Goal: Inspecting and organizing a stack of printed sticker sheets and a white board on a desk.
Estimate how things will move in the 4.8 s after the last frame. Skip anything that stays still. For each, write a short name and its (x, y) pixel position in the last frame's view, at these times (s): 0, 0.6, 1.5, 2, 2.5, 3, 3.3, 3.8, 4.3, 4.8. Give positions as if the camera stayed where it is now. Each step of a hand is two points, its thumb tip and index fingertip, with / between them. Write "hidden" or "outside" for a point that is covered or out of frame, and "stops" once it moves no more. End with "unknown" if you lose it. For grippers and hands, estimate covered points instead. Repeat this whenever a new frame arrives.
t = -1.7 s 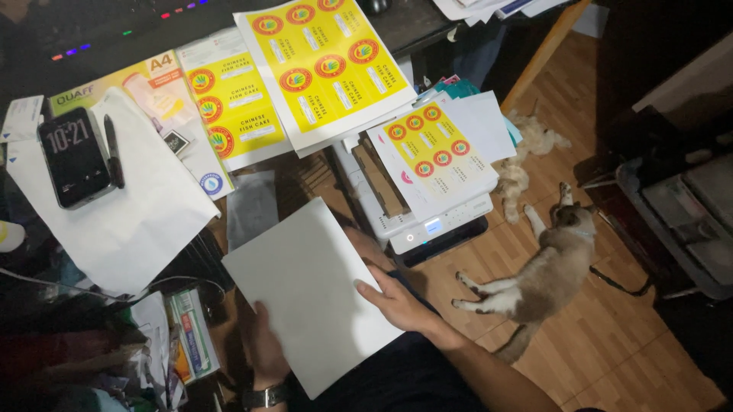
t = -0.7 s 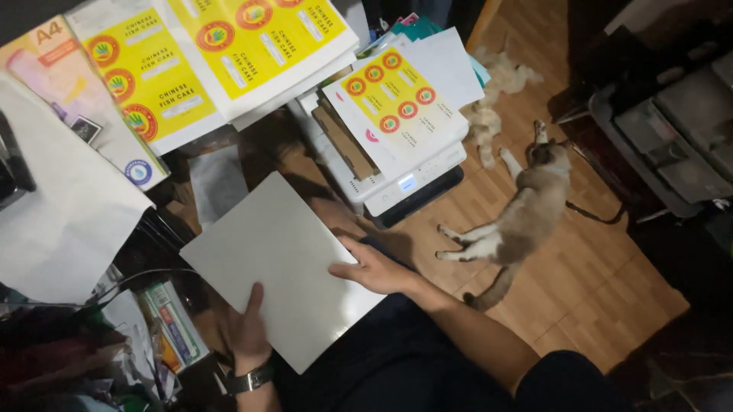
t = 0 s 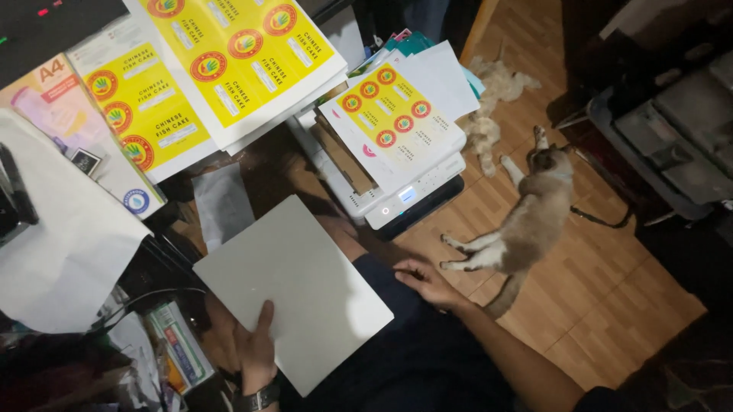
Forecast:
sticker sheets with small yellow and pink labels: (391, 121) (390, 124) (385, 139) (381, 143) (384, 147) (382, 147) (381, 147) (381, 144) (376, 140) (375, 135)
right hand: (397, 274)/(392, 271) (391, 175)/(394, 179) (409, 173)/(410, 176) (409, 181)/(409, 184) (409, 181)/(418, 184) (420, 175)/(415, 182) (416, 179)/(418, 188) (422, 175)/(413, 185) (414, 180)/(415, 182) (418, 200)/(409, 211)

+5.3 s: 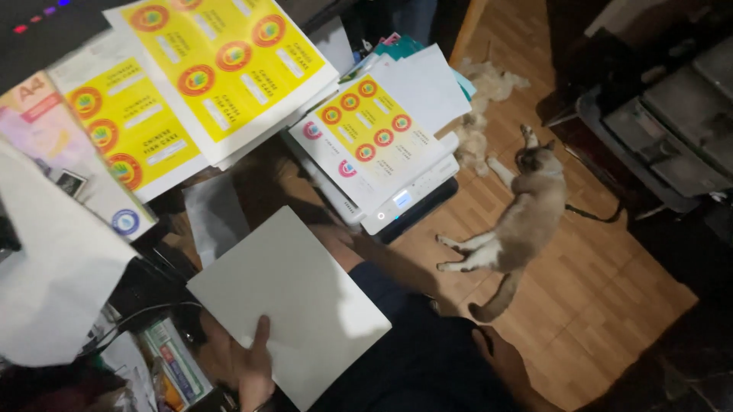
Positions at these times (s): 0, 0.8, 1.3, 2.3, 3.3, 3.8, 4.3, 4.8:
left hand: (260, 319)/(233, 308) (265, 316)/(251, 303) (268, 314)/(225, 302) (267, 317)/(242, 306) (267, 317)/(247, 304) (266, 315)/(244, 305) (268, 317)/(244, 308) (267, 316)/(236, 302)

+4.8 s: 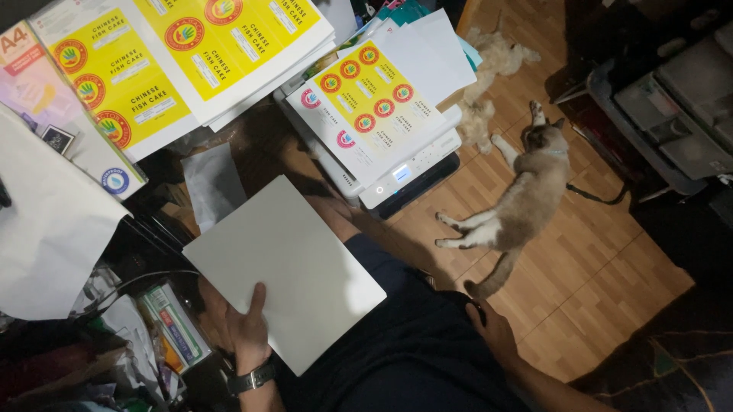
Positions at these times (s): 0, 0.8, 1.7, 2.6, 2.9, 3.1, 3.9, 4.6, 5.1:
left hand: (259, 284)/(228, 270) (259, 284)/(239, 280) (259, 283)/(238, 275) (258, 284)/(215, 266) (258, 285)/(237, 274) (260, 283)/(218, 267) (258, 286)/(226, 271) (259, 283)/(246, 276) (259, 284)/(244, 275)

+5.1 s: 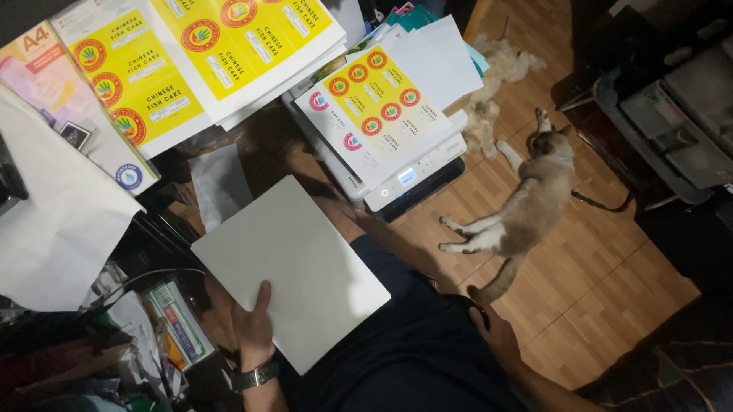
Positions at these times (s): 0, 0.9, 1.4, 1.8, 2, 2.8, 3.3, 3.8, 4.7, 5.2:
left hand: (265, 281)/(250, 273) (265, 281)/(247, 275) (264, 283)/(245, 268) (264, 282)/(251, 272) (266, 281)/(258, 274) (265, 281)/(257, 275) (265, 281)/(258, 277) (265, 281)/(267, 282) (264, 281)/(255, 270) (264, 282)/(255, 272)

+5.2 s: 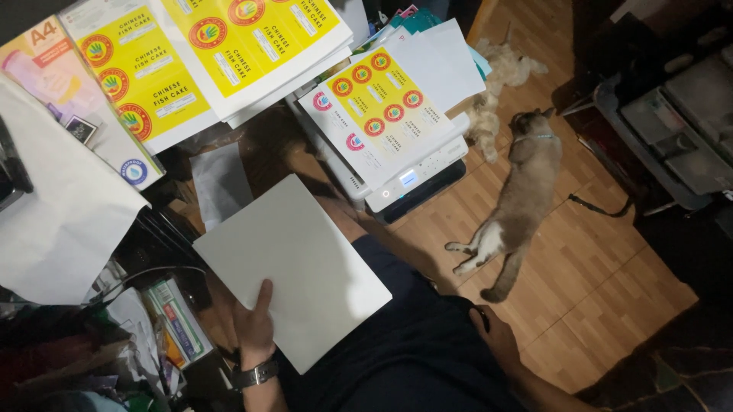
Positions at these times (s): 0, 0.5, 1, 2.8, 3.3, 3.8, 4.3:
stack of glossy white sheets: (294, 272) (296, 274) (291, 277) (325, 297) (294, 299) (289, 287) (268, 294)
left hand: (266, 280)/(257, 271) (267, 282)/(251, 269) (261, 286)/(244, 271) (282, 318)/(284, 294) (256, 329)/(222, 315) (257, 318)/(245, 302) (239, 321)/(227, 305)
right hand: (472, 309)/(468, 310) (441, 256)/(439, 261) (372, 181)/(372, 194) (489, 299)/(488, 309) (482, 315)/(479, 325) (478, 317)/(472, 327) (470, 311)/(466, 327)

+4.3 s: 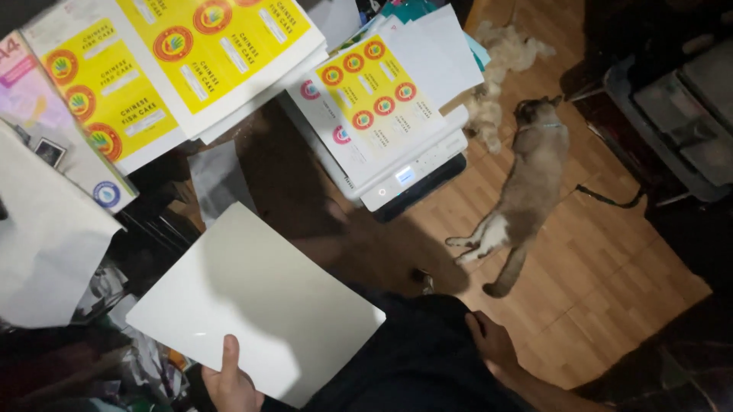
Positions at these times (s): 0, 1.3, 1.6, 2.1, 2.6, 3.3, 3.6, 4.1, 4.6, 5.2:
stack of glossy white sheets: (259, 309) (277, 300) (278, 300) (282, 305) (285, 297) (295, 296) (288, 301) (282, 305) (279, 309) (283, 303)
left hand: (229, 340)/(218, 321) (205, 307)/(190, 289) (216, 308)/(192, 291) (216, 304)/(211, 292) (187, 329)/(191, 312) (190, 322)/(196, 296) (194, 321)/(188, 295) (205, 316)/(157, 300) (183, 336)/(179, 324) (188, 331)/(180, 321)
right hand: (468, 316)/(465, 331) (468, 317)/(463, 328) (468, 316)/(466, 331) (384, 239)/(374, 236) (317, 244)/(319, 222) (341, 227)/(340, 208) (325, 237)/(323, 218) (326, 240)/(321, 232) (323, 243)/(324, 236) (323, 238)/(322, 220)

